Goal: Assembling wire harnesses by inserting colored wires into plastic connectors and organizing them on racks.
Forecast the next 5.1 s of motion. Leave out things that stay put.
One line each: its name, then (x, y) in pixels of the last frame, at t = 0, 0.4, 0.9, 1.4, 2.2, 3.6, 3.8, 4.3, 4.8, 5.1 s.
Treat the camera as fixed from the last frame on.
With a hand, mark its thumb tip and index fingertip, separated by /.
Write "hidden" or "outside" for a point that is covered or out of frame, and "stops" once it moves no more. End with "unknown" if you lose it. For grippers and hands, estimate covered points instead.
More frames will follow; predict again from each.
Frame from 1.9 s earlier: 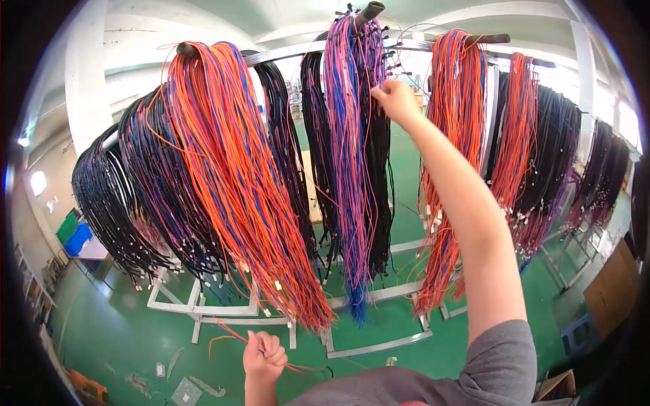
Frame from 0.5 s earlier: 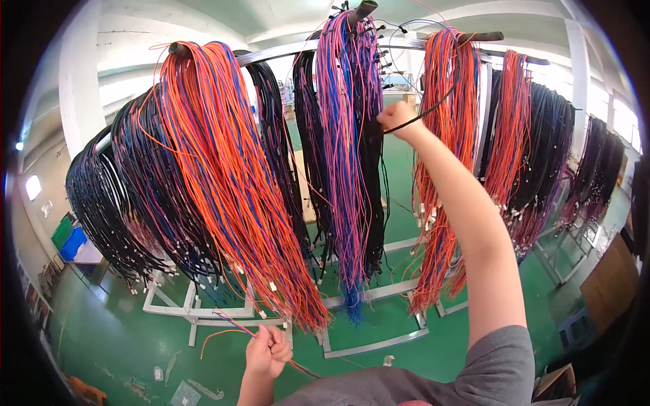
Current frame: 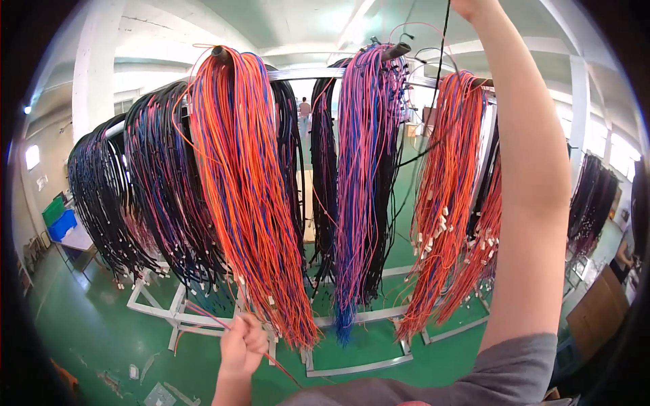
bundle of orange, red and blue wires: (242, 335) (293, 236) (390, 221) (347, 373) (283, 383) outside outside hidden hidden hidden
black-sleeved cable with pink and blue wires: (445, 36) (420, 140) (406, 392) outside outside hidden hidden hidden hidden hidden
left hand: (237, 315)/(252, 325) (302, 210)/(341, 212) (393, 187)/(424, 195) (378, 344)/(393, 361) (295, 368)/(309, 371) outside outside unknown
right hand: outside (436, 176)/(428, 160) outside outside outside unknown

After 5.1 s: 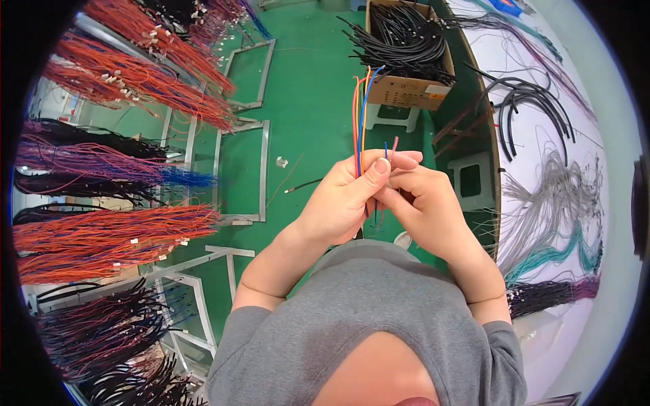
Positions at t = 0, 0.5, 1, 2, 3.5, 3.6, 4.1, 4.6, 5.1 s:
bundle of orange, red and blue wires: (360, 173) (444, 192) (455, 185) (477, 206) (513, 190) (517, 172) (522, 173) (529, 180) (528, 194)
thin gray wire: hidden hidden hidden hidden (526, 215) (517, 221) (517, 205) hidden hidden
thin teal wire: hidden hidden hidden hidden hidden hidden hidden (521, 273) (555, 235)
left hand: (382, 159)/(410, 164) (445, 201)/(438, 216) (441, 201)/(428, 223) (474, 209)/(471, 225) (521, 184)/(523, 198) (522, 169)/(524, 181) (525, 154)/(528, 168) (533, 179)/(531, 189) (540, 202)/(536, 208)
right hand: (383, 191)/(383, 190) (491, 157)/(476, 160) (517, 167)/(498, 138) (489, 200)/(496, 179) (530, 235)/(528, 234) (523, 242)/(522, 241) (512, 238)/(509, 234) (522, 271)/(520, 274) (550, 228)/(550, 224)

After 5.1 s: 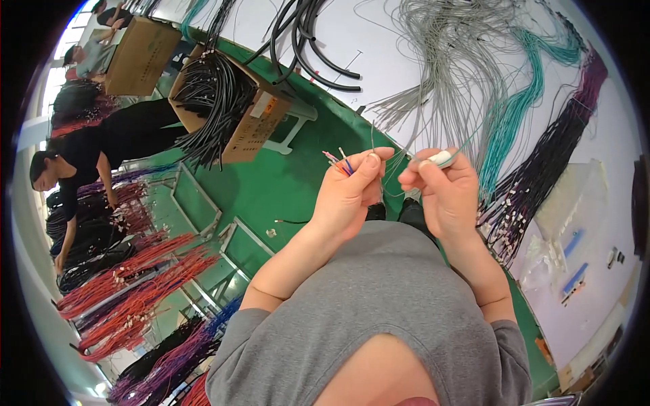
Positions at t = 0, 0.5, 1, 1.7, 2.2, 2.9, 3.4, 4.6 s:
bundle of orange, red and blue wires: (347, 171) (364, 161) (229, 227) (280, 157) (483, 198) (483, 224) (327, 328) (248, 133)
thin teal wire: (447, 162) (430, 154) (334, 164) hidden hidden hidden hidden hidden
black-sleeved cable with purple wires: hidden hidden hidden (520, 168) (475, 244) (463, 249) (449, 233) hidden
left hand: (373, 155)/(388, 155) (386, 147)/(399, 154) (151, 240)/(150, 251) (231, 106)/(247, 115) (501, 183)/(505, 202) (507, 219)/(504, 224) (316, 297)/(324, 298) (273, 133)/(278, 135)
right hand: (426, 164)/(424, 157) (398, 165)/(404, 156) (428, 130)/(430, 127) (524, 161)/(526, 168) (454, 283)/(460, 286) (457, 309)/(457, 301) (570, 152)/(564, 153) (234, 118)/(235, 119)

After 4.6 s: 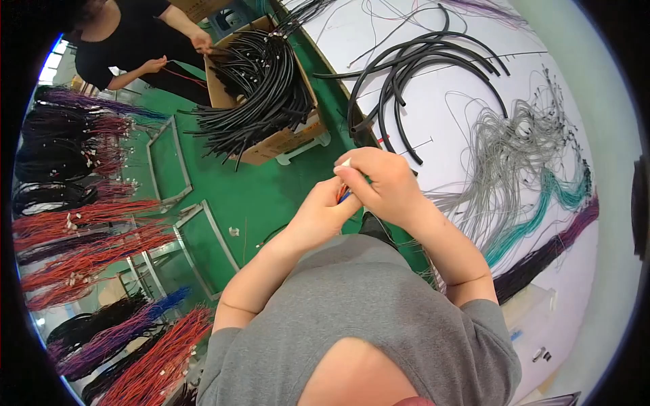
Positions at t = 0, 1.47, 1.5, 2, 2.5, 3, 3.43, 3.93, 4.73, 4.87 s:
bundle of orange, red and blue wires: (343, 195) (324, 177) (323, 178) (319, 181) (302, 165) (330, 132) (315, 120) (326, 137) (348, 142) (343, 145)
curved black sleeve tube: hidden hidden hidden hidden (371, 74) (398, 82) (390, 61) (411, 75) (402, 82) (402, 83)
left hand: (364, 205)/(365, 207) (322, 168)/(331, 176) (323, 169)/(333, 176) (329, 172)/(339, 175) (300, 168)/(310, 161) (330, 136)/(341, 129) (316, 129)/(325, 115) (328, 149)/(332, 133) (344, 160)/(348, 143) (340, 158)/(343, 138)
right hand: (346, 178)/(342, 176) (336, 166)/(324, 158) (336, 164)/(322, 155) (329, 172)/(311, 154) (356, 81)/(363, 87) (363, 114)/(367, 105) (389, 59)/(376, 59) (385, 87)/(381, 81) (390, 100)/(385, 86) (389, 98)/(386, 83)

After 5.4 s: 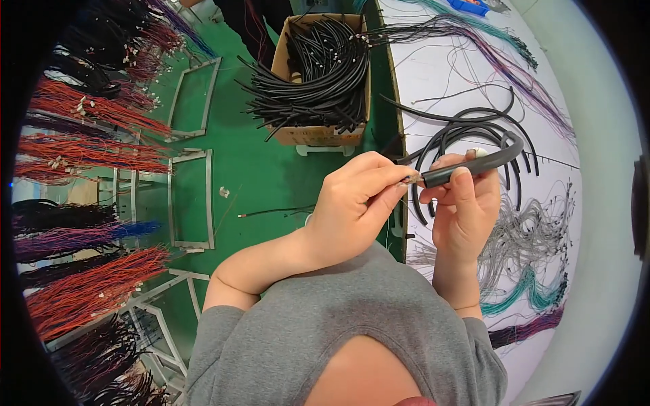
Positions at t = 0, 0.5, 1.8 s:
bundle of orange, red and blue wires: (408, 180) (400, 174) (392, 186)
curved black sleeve tube: (477, 165) (475, 170) (454, 159)
right hand: (463, 171)/(469, 153) (434, 173)/(460, 154) (421, 177)/(431, 162)

